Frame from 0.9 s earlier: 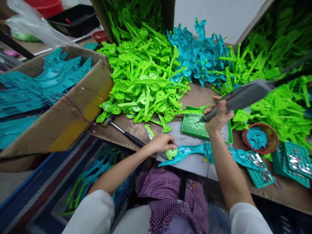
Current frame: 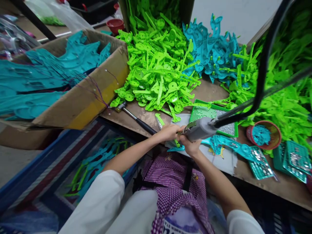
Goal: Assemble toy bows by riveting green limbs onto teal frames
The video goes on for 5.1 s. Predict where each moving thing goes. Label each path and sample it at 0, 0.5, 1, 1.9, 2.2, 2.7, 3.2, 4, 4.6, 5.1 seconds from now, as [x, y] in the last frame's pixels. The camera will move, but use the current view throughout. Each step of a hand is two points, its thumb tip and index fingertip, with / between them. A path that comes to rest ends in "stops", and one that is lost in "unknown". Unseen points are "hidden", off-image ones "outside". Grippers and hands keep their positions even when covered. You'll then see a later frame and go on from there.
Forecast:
grey hanging electric screwdriver: [199, 130] [223, 130] [253, 129] [255, 67] stops
teal bow frame: [214, 142] [219, 147] [206, 136] [208, 137] [206, 134] [211, 142] [210, 142] [216, 144] stops
green bow limb: [173, 138] [173, 140] [165, 132] [170, 132] [169, 128] [168, 128] [175, 126] stops
left hand: [181, 137]/[181, 134] [183, 136]/[182, 137] [171, 129]/[172, 129] [178, 132]/[178, 132] [176, 128]/[176, 127] [175, 128]/[177, 124] [195, 141]/[201, 133] [221, 138]/[222, 139] [244, 178]/[265, 167] [231, 157]/[239, 154]

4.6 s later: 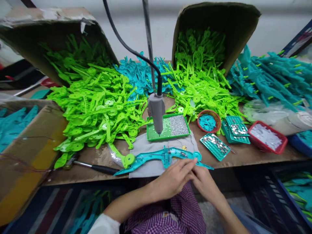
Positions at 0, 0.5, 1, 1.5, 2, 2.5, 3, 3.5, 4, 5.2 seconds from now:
green bow limb: hidden hidden hidden hidden [202, 160] [197, 157] [197, 150] [197, 148] stops
left hand: [189, 178]/[196, 160] [176, 163]/[180, 158] [172, 168]/[175, 167] [160, 174]/[163, 173] [164, 162]/[165, 161] [176, 146]/[178, 147] [177, 153]/[179, 153] [174, 153]/[176, 153] [175, 152]/[176, 153] [185, 154]/[186, 155]
right hand: [185, 169]/[186, 177] [188, 150]/[188, 149] [208, 99]/[208, 99] [207, 91]/[210, 85] [201, 163]/[208, 159] [195, 175]/[200, 161] [194, 162]/[195, 153] [195, 160]/[197, 152] [194, 160]/[190, 151] [199, 150]/[198, 153]

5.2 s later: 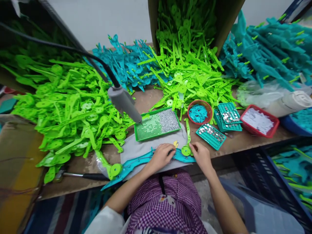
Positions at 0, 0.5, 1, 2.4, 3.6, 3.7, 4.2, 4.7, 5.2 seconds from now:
teal bow frame: [153, 155] [152, 159] [152, 158] [152, 163] stops
green bow limb: [188, 142] [188, 146] [187, 146] [187, 149] stops
left hand: [175, 152]/[177, 152] [178, 156]/[180, 155] [172, 162]/[175, 159] [177, 143]/[177, 144] [190, 173]/[191, 159] [190, 173]/[191, 159] [190, 173]/[191, 158] [189, 172]/[191, 158] [191, 152]/[191, 141]
right hand: [190, 145]/[190, 147] [185, 157]/[183, 159] [186, 155]/[187, 158] [180, 143]/[179, 143] [190, 134]/[190, 136] [190, 134]/[190, 136] [190, 133]/[191, 137] [190, 134]/[189, 136] [190, 134]/[188, 136]

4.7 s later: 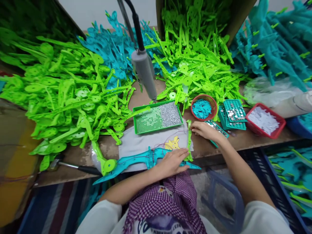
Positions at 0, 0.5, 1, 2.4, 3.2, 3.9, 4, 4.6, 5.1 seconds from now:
left hand: [189, 168]/[191, 154] [192, 148]/[192, 137] [192, 140]/[193, 138] [183, 143]/[185, 140] [190, 146]/[185, 147] [189, 146]/[187, 146] [189, 145]/[187, 145] [189, 145]/[187, 145] [189, 145]/[189, 139]
right hand: [192, 130]/[190, 131] [192, 130]/[189, 131] [192, 130]/[190, 132] [190, 131]/[189, 132] [190, 131]/[189, 131] [190, 131]/[189, 132] [190, 131]/[189, 132] [193, 139]/[192, 138] [191, 140]/[190, 140]

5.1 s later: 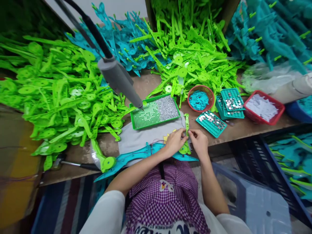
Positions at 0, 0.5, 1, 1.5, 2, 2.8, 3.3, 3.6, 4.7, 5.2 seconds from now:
left hand: [187, 137]/[187, 131] [187, 138]/[188, 134] [187, 137]/[188, 134] [187, 138]/[188, 134] [185, 139]/[187, 140] [180, 145]/[183, 144] [173, 152]/[182, 147] [174, 152]/[182, 147] unknown
right hand: [190, 131]/[188, 132] [188, 127]/[188, 126] [189, 128]/[187, 127] [188, 128]/[188, 126] [189, 128]/[188, 126] [188, 138]/[183, 135] [187, 139]/[183, 137] [187, 140]/[183, 137] [185, 154]/[178, 149] [184, 155]/[178, 151]

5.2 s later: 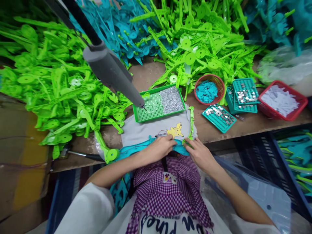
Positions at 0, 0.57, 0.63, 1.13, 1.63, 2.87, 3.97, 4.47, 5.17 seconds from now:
green bow limb: [192, 131] [191, 130] [191, 130] [191, 130] [191, 133] [186, 134] [191, 134] stops
clear plastic limb cover: [188, 70] [188, 70] [188, 70] [188, 70] [188, 70] hidden [198, 128] [195, 128] [194, 127]
left hand: [173, 147]/[177, 147] [172, 142]/[172, 147] [171, 142]/[173, 148] [173, 145]/[173, 147] [171, 142]/[176, 145] [148, 151]/[154, 148] [189, 139]/[192, 130] stops

